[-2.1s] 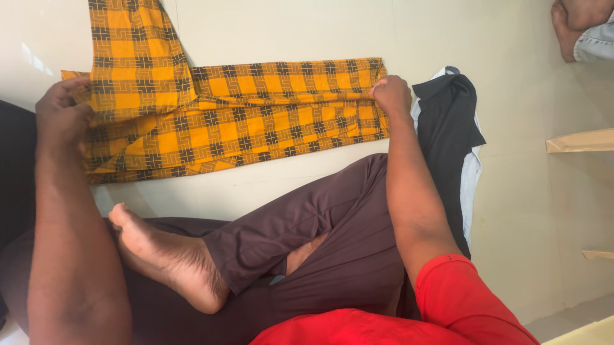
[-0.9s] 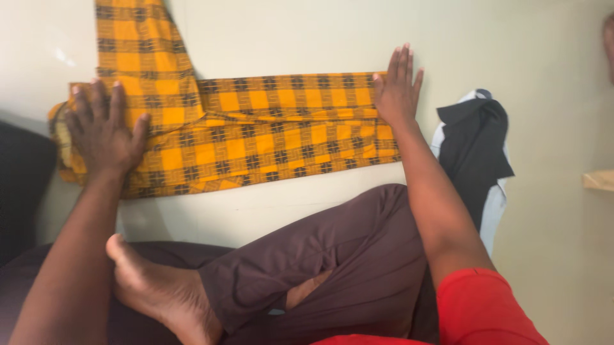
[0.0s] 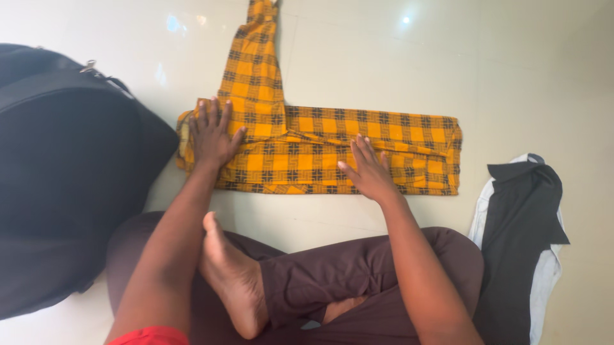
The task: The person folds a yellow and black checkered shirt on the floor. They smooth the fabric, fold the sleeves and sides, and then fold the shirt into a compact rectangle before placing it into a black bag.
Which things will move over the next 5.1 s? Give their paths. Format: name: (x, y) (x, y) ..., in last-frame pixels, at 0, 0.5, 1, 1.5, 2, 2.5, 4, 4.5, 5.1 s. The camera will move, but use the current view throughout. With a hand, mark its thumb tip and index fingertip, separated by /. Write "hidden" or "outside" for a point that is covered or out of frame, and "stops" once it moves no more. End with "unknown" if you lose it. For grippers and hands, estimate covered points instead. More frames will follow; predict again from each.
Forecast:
yellow and black checkered shirt: (317, 149) (301, 149) (305, 147) (314, 156) (302, 159) (299, 163) (295, 150) (295, 149) (300, 151)
left hand: (244, 129)/(226, 101) (275, 43)/(245, 19) (319, 99)/(323, 82) (231, 166)/(229, 158) (230, 159)/(224, 151) (215, 170)/(215, 131) (228, 126)/(222, 122) (223, 120)/(216, 114) (337, 154)/(329, 126)
right hand: (343, 161)/(358, 139) (332, 144)/(344, 123) (371, 115)/(361, 111) (416, 132)/(402, 123) (335, 197)/(336, 186) (353, 256)/(335, 241) (442, 137)/(441, 141) (447, 131)/(450, 128) (389, 138)/(406, 121)

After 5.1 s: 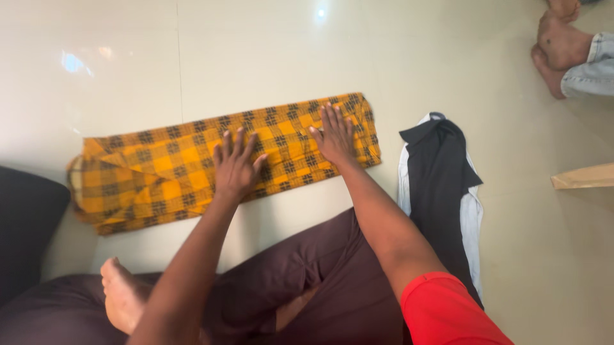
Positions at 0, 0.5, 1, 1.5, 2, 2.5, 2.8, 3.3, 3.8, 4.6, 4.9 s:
yellow and black checkered shirt: (228, 163) (233, 154) (234, 153) (229, 153) (230, 152) (230, 154) (234, 150) (226, 159) (231, 153) (230, 148) (226, 153)
left hand: (264, 157)/(250, 132) (198, 141)/(178, 120) (242, 127)/(218, 111) (194, 131)/(167, 114) (221, 142)/(202, 122) (223, 143)/(204, 122) (190, 138)/(161, 119) (326, 120)/(313, 97) (178, 145)/(151, 129) (218, 153)/(196, 133) (217, 159)/(194, 138)
right hand: (313, 129)/(325, 109) (317, 122)/(330, 102) (295, 123)/(303, 101) (291, 122)/(298, 100) (330, 111)/(334, 96) (321, 115)/(328, 94) (322, 115)/(328, 93) (320, 116)/(326, 94) (322, 116)/(327, 95) (316, 143)/(315, 119) (339, 141)/(344, 116)

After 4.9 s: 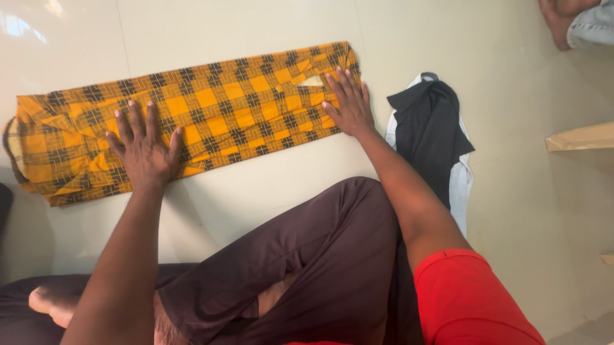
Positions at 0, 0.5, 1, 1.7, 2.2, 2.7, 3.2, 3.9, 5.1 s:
yellow and black checkered shirt: (192, 122) (200, 126) (209, 124) (210, 122) (163, 134) (148, 136) (141, 135) (138, 135) (135, 132)
left hand: (181, 130)/(151, 104) (181, 140)/(150, 112) (186, 137)/(156, 111) (184, 134)/(152, 109) (221, 109)/(235, 101) (202, 117)/(213, 116) (190, 113)/(202, 116) (181, 115)/(196, 118) (163, 106)/(142, 92)
right hand: (324, 105)/(331, 75) (332, 110)/(337, 84) (372, 77)/(377, 84) (352, 91)/(364, 78) (283, 90)/(289, 60) (290, 88)/(291, 84) (236, 103)/(243, 76) (236, 106)/(238, 83) (222, 112)/(223, 83)

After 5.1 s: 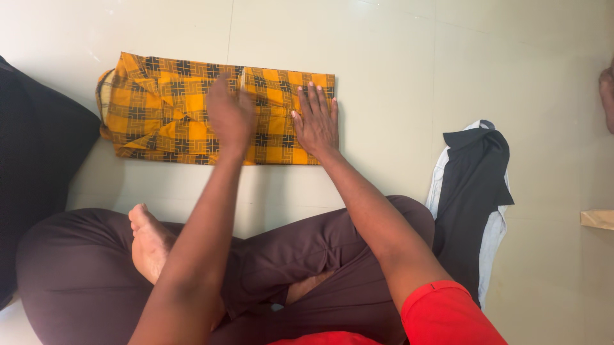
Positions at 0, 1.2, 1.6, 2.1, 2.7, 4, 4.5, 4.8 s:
yellow and black checkered shirt: (216, 113) (271, 124) (318, 123) (280, 120) (278, 110) (286, 114) (283, 135) (287, 137)
left hand: (247, 96)/(232, 80) (300, 115)/(285, 87) (287, 108)/(288, 97) (256, 107)/(266, 105) (255, 98)/(262, 98) (244, 94)/(266, 90) (228, 86)/(216, 79) (239, 85)/(237, 88)
right hand: (293, 112)/(300, 88) (369, 117)/(370, 111) (395, 98)/(395, 82) (306, 90)/(309, 89) (303, 108)/(303, 87) (296, 174)/(284, 151) (316, 131)/(320, 125) (322, 114)/(331, 105)

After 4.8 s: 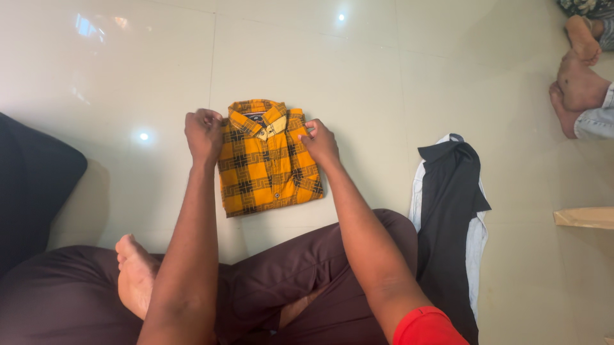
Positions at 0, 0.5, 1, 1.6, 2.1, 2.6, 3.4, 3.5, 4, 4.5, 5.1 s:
yellow and black checkered shirt: (269, 159) (269, 159) (269, 166) (266, 149) (270, 147) (268, 145) (266, 147) (265, 146) (265, 145) (267, 147) (263, 143)
left hand: (219, 114)/(218, 118) (227, 132)/(214, 133) (235, 165)/(208, 147) (249, 133)/(226, 111) (260, 156)/(260, 149) (263, 151)/(265, 144) (258, 126)/(261, 113) (265, 133)/(264, 116) (272, 142)/(242, 113) (240, 168)/(217, 157) (236, 182)/(221, 183)
right hand: (300, 135)/(308, 127) (302, 148)/(311, 151) (312, 153)/(323, 146) (279, 132)/(302, 110) (270, 158)/(284, 148) (269, 153)/(277, 149) (263, 159)/(269, 140) (268, 157)/(269, 136) (282, 136)/(299, 114) (312, 146)/(314, 143) (303, 157)/(313, 146)

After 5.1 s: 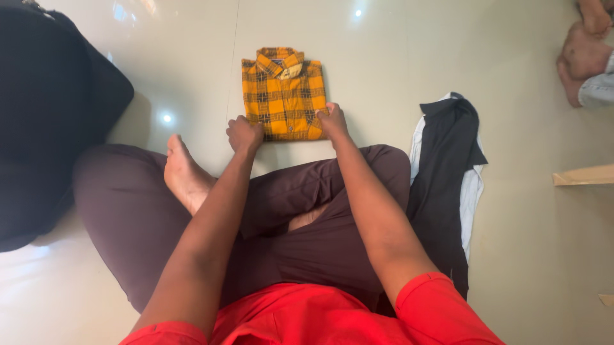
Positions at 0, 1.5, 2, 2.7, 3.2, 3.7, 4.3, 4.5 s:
yellow and black checkered shirt: (284, 97) (296, 94) (294, 96) (310, 100) (367, 84) (257, 40) (237, 44) (246, 53)
black bag: (46, 115) (46, 115) (38, 124) (200, 34) (260, 64) (255, 74) stops
left hand: (259, 127)/(247, 128) (209, 128)/(203, 100) (60, 85)/(34, 70) (179, 36)/(169, 40) (247, 65)/(234, 62) (217, 61)/(189, 20) (219, 71)/(185, 24) (219, 72)/(185, 25)
right hand: (317, 115)/(326, 108) (296, 113)/(304, 108) (296, 114)/(304, 113) (314, 112)/(322, 107) (373, 96)/(382, 95) (286, 64)/(294, 62) (246, 32)/(256, 40) (245, 40)/(253, 32)

